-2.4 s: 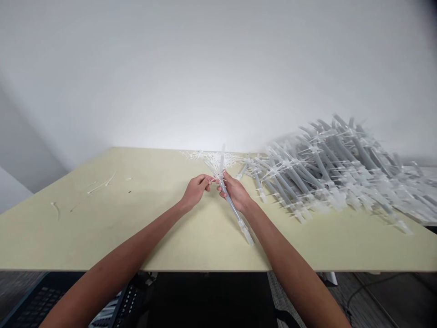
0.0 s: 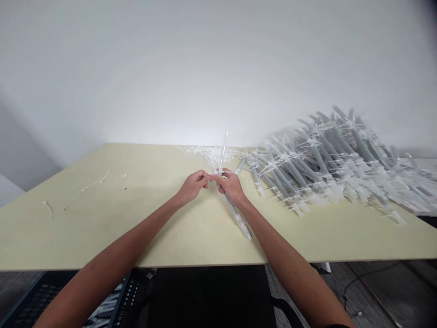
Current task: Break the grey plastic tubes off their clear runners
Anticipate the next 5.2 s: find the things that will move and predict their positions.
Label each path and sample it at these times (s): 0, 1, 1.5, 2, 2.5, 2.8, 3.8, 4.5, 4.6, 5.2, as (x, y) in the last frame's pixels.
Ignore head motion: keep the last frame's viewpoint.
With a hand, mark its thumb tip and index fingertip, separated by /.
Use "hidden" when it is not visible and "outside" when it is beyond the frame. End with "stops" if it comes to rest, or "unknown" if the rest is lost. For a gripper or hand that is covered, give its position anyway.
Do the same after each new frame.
Y-shaped grey plastic tube assembly: (222, 181) (223, 180) (218, 180) (221, 180) (221, 180) (219, 179) (218, 180) (225, 177) (228, 175) (232, 169)
left hand: (210, 178)/(210, 182) (211, 180)/(208, 184) (211, 173)/(210, 177) (209, 175)/(210, 189) (209, 174)/(211, 184) (211, 173)/(212, 178) (208, 174)/(210, 181) (210, 173)/(213, 183) (208, 168)/(211, 174) (207, 162)/(208, 164)
right hand: (214, 176)/(214, 174) (220, 171)/(218, 174) (218, 170)/(209, 173) (218, 171)/(215, 173) (220, 169)/(215, 174) (219, 169)/(211, 171) (219, 169)/(212, 176) (224, 167)/(221, 166) (227, 164)/(224, 165) (234, 163)/(228, 164)

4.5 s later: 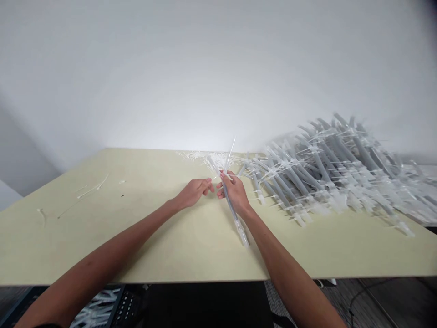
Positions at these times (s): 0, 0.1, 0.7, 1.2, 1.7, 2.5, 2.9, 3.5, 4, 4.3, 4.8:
Y-shaped grey plastic tube assembly: (224, 185) (227, 184) (231, 177) (226, 180) (217, 183) (220, 185) (220, 186) (220, 186) (220, 186) (223, 184) (217, 187)
white zip tie: hidden hidden hidden (204, 176) (208, 180) (212, 183) (212, 183) (209, 181) (210, 176) (211, 175) (211, 180)
left hand: (208, 180)/(212, 191) (207, 175)/(210, 181) (207, 168)/(207, 170) (199, 175)/(201, 178) (204, 177)/(207, 180) (209, 181)/(210, 188) (210, 182)/(211, 187) (210, 181)/(210, 187) (209, 182)/(208, 185) (210, 181)/(209, 187) (210, 181)/(216, 185)
right hand: (222, 175)/(220, 174) (226, 172)/(222, 172) (233, 171)/(227, 172) (227, 174)/(224, 172) (226, 176)/(217, 175) (218, 178)/(215, 179) (216, 179)/(215, 180) (212, 182)/(216, 178) (216, 178)/(214, 181) (220, 176)/(218, 176) (216, 184)/(215, 171)

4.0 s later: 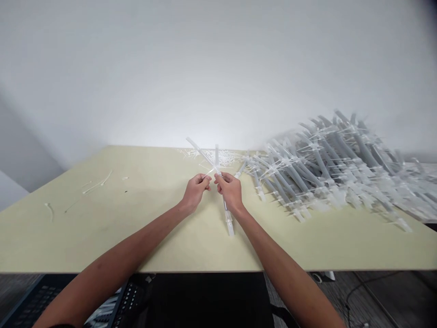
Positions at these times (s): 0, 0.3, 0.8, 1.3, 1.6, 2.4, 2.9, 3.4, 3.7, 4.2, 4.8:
white zip tie: (212, 172) (212, 171) (212, 176) (211, 178) (210, 178) (201, 176) (206, 173) (204, 176) (208, 175) stops
right hand: (218, 174)/(215, 177) (221, 172)/(219, 173) (217, 180)/(216, 167) (215, 181)/(214, 171) (216, 178)/(210, 180) (211, 183)/(210, 182) (212, 179)/(208, 172) (207, 183)/(208, 174) (212, 176)/(208, 169) (214, 171)/(206, 175) (217, 173)/(209, 175)

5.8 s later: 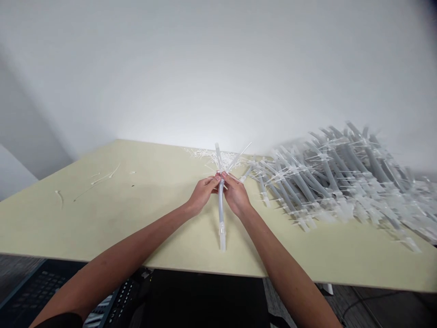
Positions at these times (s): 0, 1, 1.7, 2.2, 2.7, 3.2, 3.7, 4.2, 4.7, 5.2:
Y-shaped grey plastic tube assembly: (221, 184) (223, 186) (224, 184) (228, 183) (228, 184) (238, 179) (251, 168) (246, 163) (243, 159) (236, 157)
left hand: (220, 178)/(226, 183) (216, 175)/(216, 179) (216, 176)/(212, 183) (215, 175)/(216, 181) (218, 178)/(216, 191) (206, 166)/(209, 166) (204, 166)/(205, 167) (218, 186)/(221, 186) (214, 186)/(218, 185) (213, 185)/(217, 185)
right hand: (225, 174)/(220, 174) (222, 179)/(217, 183) (219, 181)/(218, 183) (229, 174)/(225, 177) (226, 177)/(224, 179) (240, 170)/(235, 169) (254, 164)/(249, 160) (240, 167)/(238, 162) (231, 177)/(233, 179) (228, 179)/(227, 177)

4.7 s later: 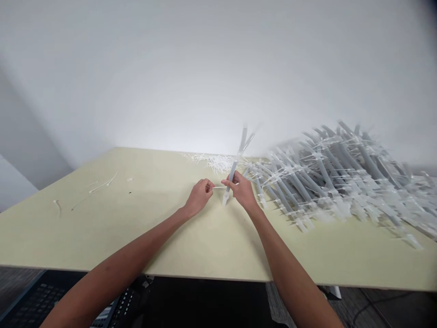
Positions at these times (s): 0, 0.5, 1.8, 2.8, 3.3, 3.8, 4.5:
Y-shaped grey plastic tube assembly: (236, 162) (230, 160) (230, 161) stops
left hand: (210, 190)/(214, 189) (209, 189)/(213, 188) (227, 203)/(220, 190) (216, 189)/(216, 190) stops
right hand: (226, 180)/(228, 182) (223, 182)/(223, 180) (222, 183)/(224, 186) (216, 189)/(219, 183) (218, 189)/(221, 183) (217, 189)/(222, 184) (216, 187)/(220, 185)

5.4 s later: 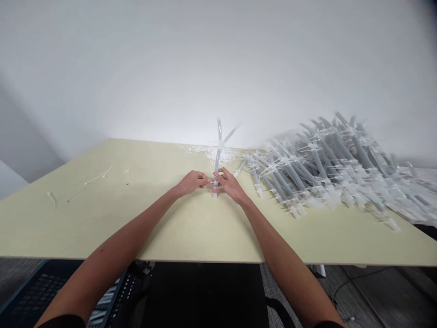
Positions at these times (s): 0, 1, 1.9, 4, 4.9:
Y-shaped grey plastic tube assembly: (219, 154) (226, 153) (228, 150) (235, 151) (237, 154)
white zip tie: (210, 182) (212, 180) (214, 179) (223, 179) hidden
left hand: (210, 181)/(208, 185) (210, 177)/(209, 185) (211, 176)/(211, 186) (202, 160)/(201, 161) (218, 180)/(218, 181)
right hand: (215, 175)/(215, 175) (219, 179)/(220, 174) (220, 176)/(221, 172) (227, 170)/(226, 170) (222, 179)/(221, 178)

